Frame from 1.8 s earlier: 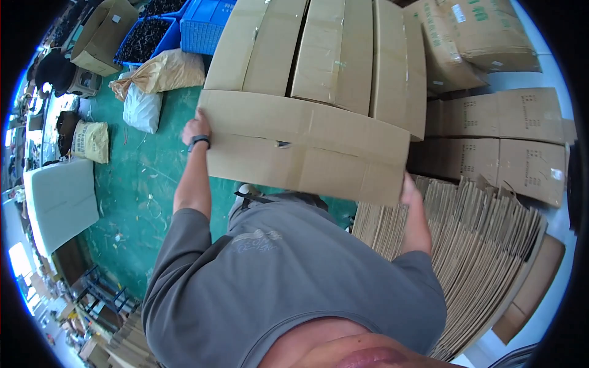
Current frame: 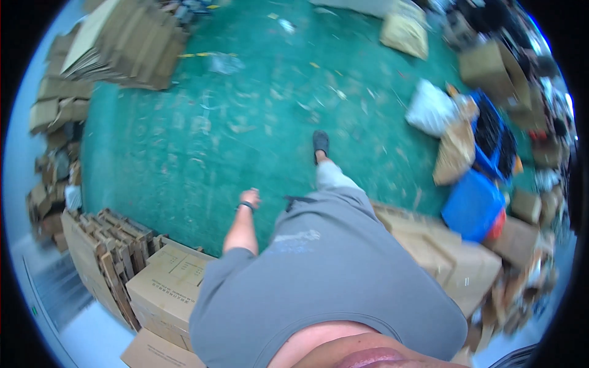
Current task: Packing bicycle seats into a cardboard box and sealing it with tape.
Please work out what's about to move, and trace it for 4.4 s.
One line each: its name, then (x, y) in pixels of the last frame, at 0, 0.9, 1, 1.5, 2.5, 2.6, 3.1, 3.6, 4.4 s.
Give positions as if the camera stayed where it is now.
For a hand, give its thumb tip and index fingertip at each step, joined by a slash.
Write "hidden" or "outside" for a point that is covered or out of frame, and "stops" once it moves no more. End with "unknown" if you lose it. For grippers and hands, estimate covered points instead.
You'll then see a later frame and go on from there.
long printed cardboard carton: hidden (86, 1) (86, 1) outside outside outside outside hidden hidden
left hand: (259, 197)/(258, 197) (167, 49)/(169, 54) (153, 21)/(155, 27) outside outside outside outside unknown
right hand: (376, 216)/(379, 213) (235, 0)/(237, 2) (242, 7)/(244, 6) outside outside outside outside outside unknown

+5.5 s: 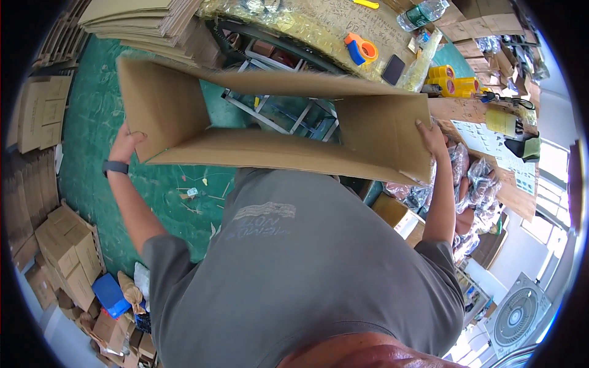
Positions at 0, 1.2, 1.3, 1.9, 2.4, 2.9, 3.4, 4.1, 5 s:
long printed cardboard carton: (276, 121) (283, 113) (282, 110) (273, 114) (287, 114) (287, 114) (284, 102) (284, 102) (292, 110)
orange and blue tape dispenser: (361, 50) (361, 50) (361, 50) (333, 39) (319, 42) (280, 158) (344, 162) (204, 79) (375, 111)
left hand: (145, 132)/(143, 112) (252, 96)/(260, 70) (266, 91)/(267, 63) (271, 91)/(286, 49) (270, 95)/(282, 53) (276, 88)/(287, 47) (296, 117)/(298, 103) (155, 79)/(154, 75) (193, 66)/(166, 73)
right hand: (413, 123)/(415, 120) (308, 97)/(317, 77) (312, 99)/(316, 79) (332, 27)/(336, 26) (303, 30)/(308, 35) (276, 157)/(288, 152) (341, 175)/(351, 155) (212, 92)/(203, 80) (381, 120)/(375, 109)

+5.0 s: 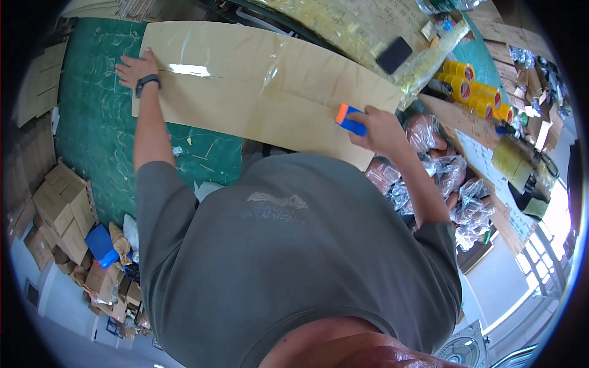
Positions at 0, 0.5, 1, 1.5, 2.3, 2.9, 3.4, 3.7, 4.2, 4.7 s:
long printed cardboard carton: (267, 90) (279, 99) (285, 95) (268, 83) (266, 56) (298, 62) (309, 89) stops
orange and blue tape dispenser: (352, 120) (412, 153) (390, 101) (434, 56) stops
brown bicycle seat in plastic bag: hidden hidden hidden hidden hidden (380, 191) (376, 174) (434, 184) (352, 122) (276, 65)
brown bicycle seat in plastic bag: hidden hidden hidden hidden hidden (422, 126) (422, 126) (422, 126) (411, 124) (422, 157)
left hand: (155, 45)/(129, 53) (312, 81)/(280, 58) (277, 78)/(247, 60) (180, 62)/(153, 59) (60, 74)/(82, 49) (149, 44)/(168, 40) (354, 159)/(361, 145) (414, 196)/(407, 205) (362, 180)/(359, 154) (272, 93)/(274, 76)
right hand: (355, 134)/(352, 117) (409, 162)/(406, 150) (383, 107)/(390, 94) (424, 71)/(432, 63) (391, 255)/(399, 246) (384, 196)/(378, 182) (392, 163)/(398, 172) (418, 214)/(425, 212) (425, 136)/(432, 121) (418, 178)/(417, 172)

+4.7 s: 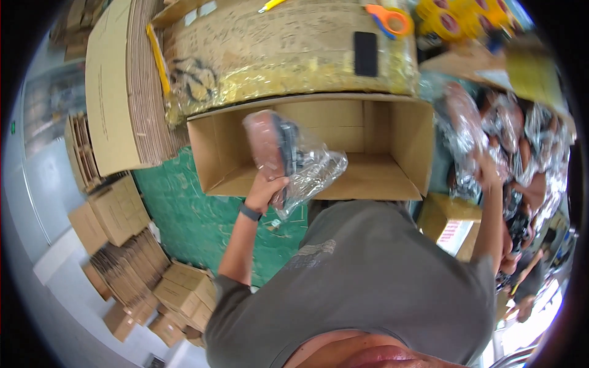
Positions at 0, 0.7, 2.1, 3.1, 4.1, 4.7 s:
brown bicycle seat in plastic bag: (279, 152) (257, 151) (266, 134) stops
brown bicycle seat in plastic bag: (463, 124) (279, 143) hidden (288, 137) stops
brown bicycle seat in plastic bag: hidden hidden (375, 182) (305, 138) (311, 124) (311, 124)
brown bicycle seat in plastic bag: hidden hidden (487, 108) (339, 137) hidden hidden
brown bicycle seat in plastic bag: (491, 160) (491, 160) (491, 160) (491, 160) (410, 192) (348, 134)
brown bicycle seat in plastic bag: hidden hidden hidden hidden (503, 169) (449, 151)
left hand: (285, 180)/(281, 163) (272, 136)/(268, 127) (380, 227)/(389, 196) (315, 155)/(314, 144) (420, 191)/(436, 175) (356, 156)/(352, 150)
right hand: (468, 153)/(465, 145) (286, 134)/(286, 132) (502, 120)/(509, 101) (346, 131)/(349, 127) (480, 153)/(481, 145) (432, 174)/(447, 164)

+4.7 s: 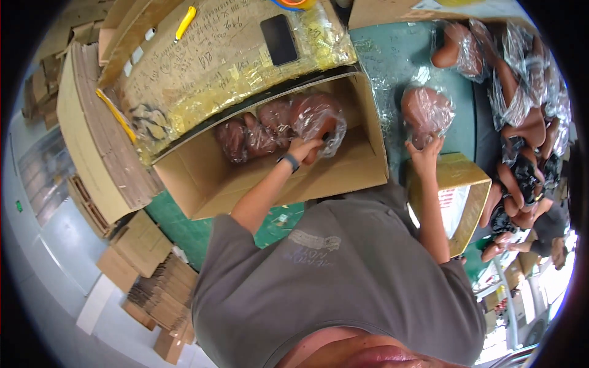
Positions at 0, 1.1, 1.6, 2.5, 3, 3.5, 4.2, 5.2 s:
brown bicycle seat in plastic bag: (317, 118) hidden hidden (358, 141) hidden hidden hidden hidden
brown bicycle seat in plastic bag: (427, 112) (418, 96) (418, 96) (418, 96) (418, 96) (415, 89) (429, 157) (237, 144)
white foam sheet: hidden (366, 332) (365, 336) (240, 108) (303, 106) stops
unwrapped brown bicycle seat: (488, 199) (488, 199) (488, 199) (488, 199) (489, 192) (509, 176) hidden hidden
brown bicycle seat in plastic bag: hidden hidden hidden hidden hidden (500, 119) (485, 127) (324, 121)
left hand: (321, 143)/(318, 136) (327, 153)/(333, 132) (361, 293)/(376, 290) (173, 164)/(174, 164) (213, 137)/(181, 138) (418, 116)/(394, 84) (404, 189)/(418, 173) (228, 152)/(225, 146)
right hand: (413, 143)/(429, 128) (377, 296)/(380, 300) (359, 333)/(359, 329) (313, 157)/(315, 133) (501, 201)/(507, 203) (507, 131)/(517, 127) (490, 146)/(498, 140) (291, 134)/(304, 117)

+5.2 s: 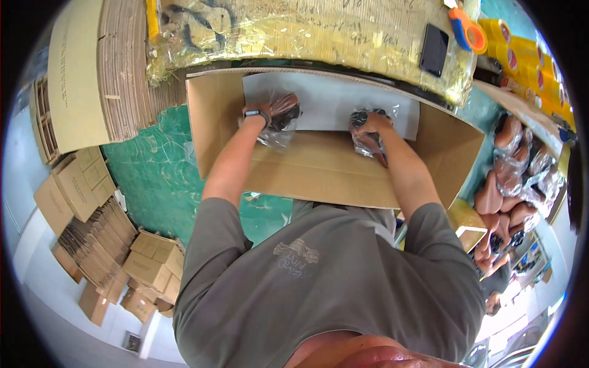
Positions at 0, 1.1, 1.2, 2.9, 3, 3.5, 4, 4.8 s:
brown bicycle seat in plastic bag: (278, 112) (324, 118) (343, 122) (269, 107) stops
brown bicycle seat in plastic bag: (370, 129) hidden hidden (292, 107) stops
brown bicycle seat in plastic bag: hidden (515, 150) (517, 152) (315, 127) (323, 127) (361, 128) hidden hidden
brown bicycle seat in plastic bag: (505, 128) (505, 128) (505, 128) (419, 165) (400, 141) (387, 119) hidden hidden
brown bicycle seat in plastic bag: hidden hidden hidden hidden hidden hidden (534, 189) (380, 155)
brown bicycle seat in plastic bag: hidden hidden hidden hidden hidden hidden (539, 209) (515, 178)
left hand: (267, 117)/(263, 107) (361, 139)/(362, 114) (385, 144)/(388, 119) (327, 110)/(325, 108) (337, 110)/(336, 106) (356, 155)/(352, 136) (518, 183)/(512, 189) (379, 170)/(378, 152)
right hand: (357, 132)/(371, 121) (516, 163)/(524, 168) (517, 162)/(525, 166) (436, 197)/(437, 175) (407, 167)/(414, 143) (508, 161)/(512, 158) (520, 201)/(531, 206) (517, 184)/(527, 184)

